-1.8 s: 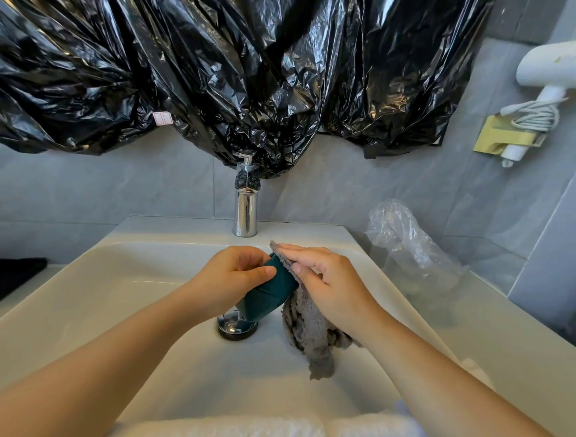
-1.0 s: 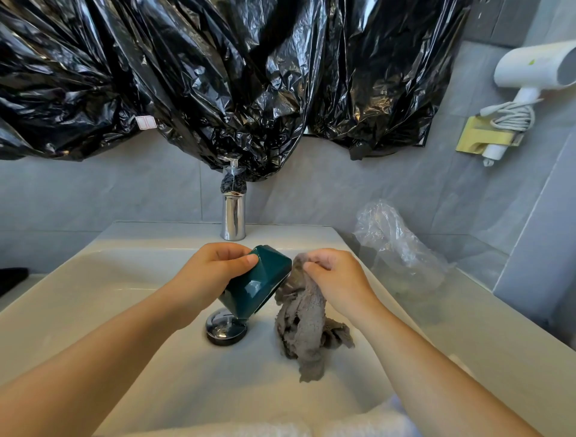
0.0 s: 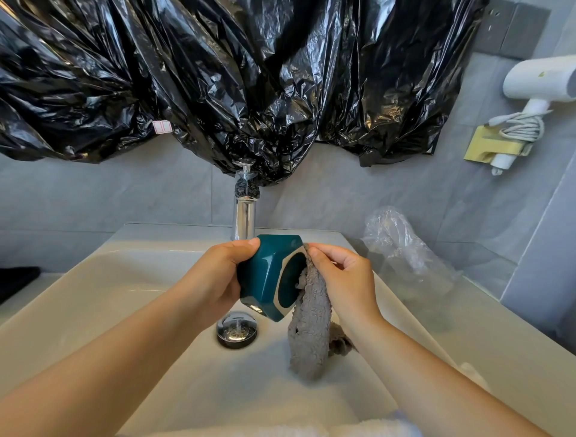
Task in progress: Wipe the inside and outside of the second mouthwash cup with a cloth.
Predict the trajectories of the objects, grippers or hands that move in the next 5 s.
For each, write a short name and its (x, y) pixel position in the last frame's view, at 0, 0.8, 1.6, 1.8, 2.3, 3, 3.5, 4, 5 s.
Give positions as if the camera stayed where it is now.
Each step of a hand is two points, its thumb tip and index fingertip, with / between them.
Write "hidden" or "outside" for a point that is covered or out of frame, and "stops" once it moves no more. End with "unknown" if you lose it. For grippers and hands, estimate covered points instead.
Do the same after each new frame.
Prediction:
teal faceted cup: (273, 276) (256, 254) (264, 267) (255, 252) (259, 244) (275, 271) (259, 259) (274, 270) (240, 272)
gray cleaning cloth: (311, 323) (310, 321) (300, 323) (293, 327) (295, 327) (309, 327) (294, 329) (304, 326) (297, 342)
left hand: (259, 244)/(273, 248) (235, 229)/(250, 226) (258, 247)/(270, 252) (244, 236)/(258, 238) (238, 226)/(258, 220) (264, 245)/(280, 244) (244, 237)/(265, 236) (261, 245)/(281, 244) (231, 245)/(231, 246)
right hand: (314, 248)/(307, 239) (304, 252)/(303, 252) (280, 260)/(279, 255) (275, 264)/(276, 262) (288, 260)/(283, 256) (303, 252)/(301, 251) (274, 265)/(270, 261) (301, 249)/(296, 248) (284, 333)/(296, 299)

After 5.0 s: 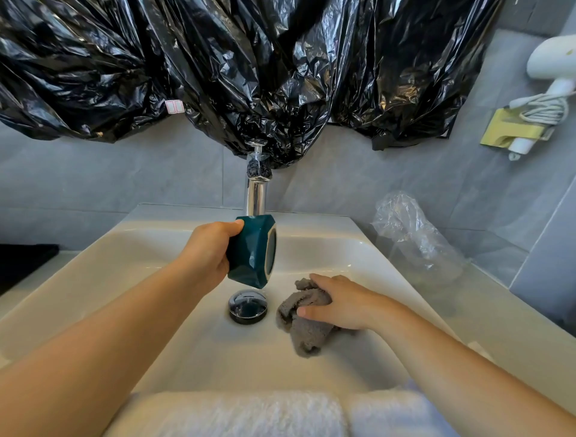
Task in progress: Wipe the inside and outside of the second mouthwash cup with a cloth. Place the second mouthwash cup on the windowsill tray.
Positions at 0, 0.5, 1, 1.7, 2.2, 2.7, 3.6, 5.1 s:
teal faceted cup: (251, 251) (259, 259) (299, 295) outside hidden outside outside outside
gray cleaning cloth: (306, 320) (322, 279) (463, 338) outside outside outside hidden hidden
left hand: (243, 225)/(242, 226) (261, 223)/(260, 232) (327, 271)/(304, 276) outside unknown
right hand: (294, 311)/(305, 280) (316, 268)/(327, 264) (447, 311)/(455, 292) outside unknown

